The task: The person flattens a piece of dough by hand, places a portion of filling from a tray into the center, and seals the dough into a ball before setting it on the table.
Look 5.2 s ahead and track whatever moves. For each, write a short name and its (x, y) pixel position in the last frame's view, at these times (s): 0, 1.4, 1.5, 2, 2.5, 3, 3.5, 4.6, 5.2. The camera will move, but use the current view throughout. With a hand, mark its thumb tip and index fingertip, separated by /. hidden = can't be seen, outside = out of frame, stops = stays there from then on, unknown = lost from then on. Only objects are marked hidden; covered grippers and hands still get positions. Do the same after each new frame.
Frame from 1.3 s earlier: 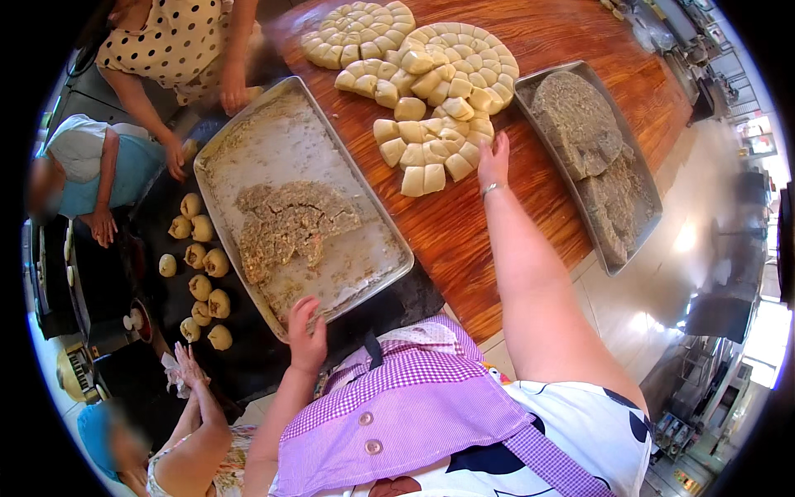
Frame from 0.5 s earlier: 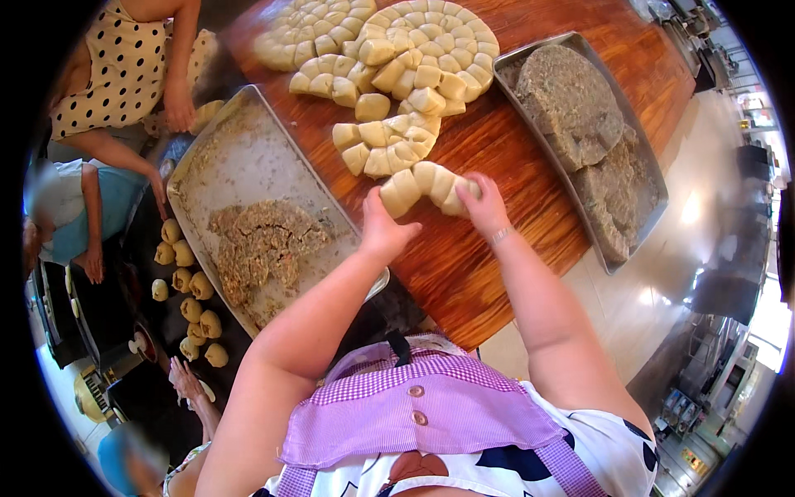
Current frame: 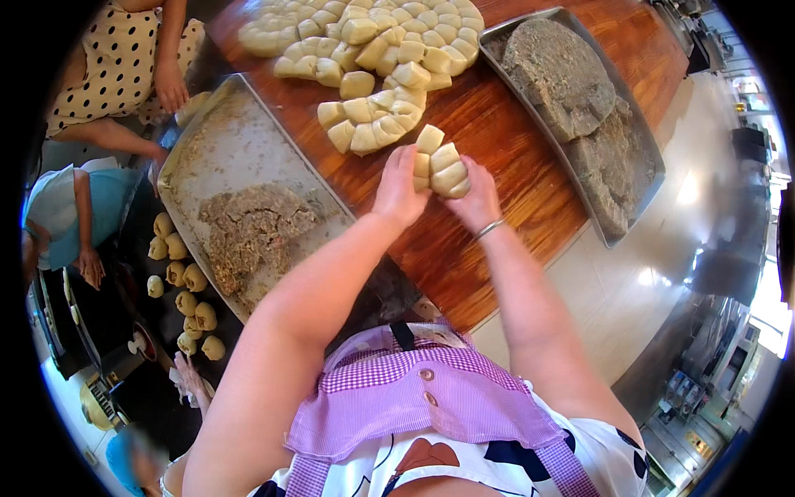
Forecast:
single dough piece: hidden (453, 245) (450, 245) (416, 282) (441, 267) (452, 248) hidden (477, 240) (456, 242)
left hand: (429, 189)/(413, 146) (332, 311)/(326, 290) (334, 313)/(329, 290) (418, 312)/(414, 250) (416, 316)/(418, 259) (360, 311)/(363, 290) (350, 314)/(351, 297) (337, 325)/(341, 310) (335, 332)/(338, 315)
right hand: (447, 197)/(466, 159) (440, 254)/(464, 227) (450, 254)/(458, 224) (438, 268)/(403, 261) (424, 287)/(440, 239) (441, 264)/(452, 231) (420, 233)/(431, 200) (425, 209)/(446, 181) (473, 226)/(499, 210)

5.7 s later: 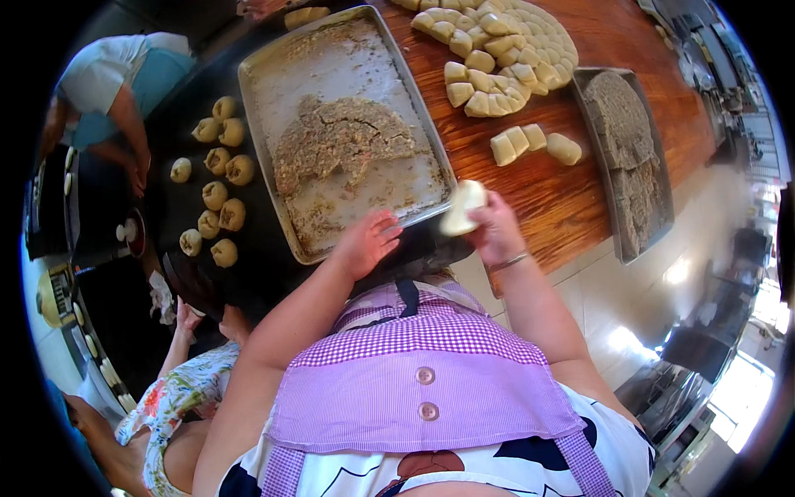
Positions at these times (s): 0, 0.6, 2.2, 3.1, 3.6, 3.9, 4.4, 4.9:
single dough piece: (463, 207) (336, 254) (350, 213) (346, 187) (339, 187) (345, 186) (344, 181) (344, 196)
portion of brown filling: hidden (414, 156) (364, 209) (358, 205) (340, 190) (343, 201) (347, 199) (352, 198)
left hand: (373, 211)/(394, 213) (295, 234)/(338, 223) (332, 201)/(350, 188) (338, 193)/(338, 173) (306, 186)/(322, 161) (322, 182)/(327, 165) (339, 186)/(330, 169) (323, 196)/(324, 175)
right hand: (467, 214)/(468, 194) (411, 175)/(421, 146) (367, 176)/(350, 190) (353, 174)/(342, 168) (361, 152)/(343, 151) (333, 182)/(329, 165) (344, 177)/(342, 167) (347, 175)/(341, 161)

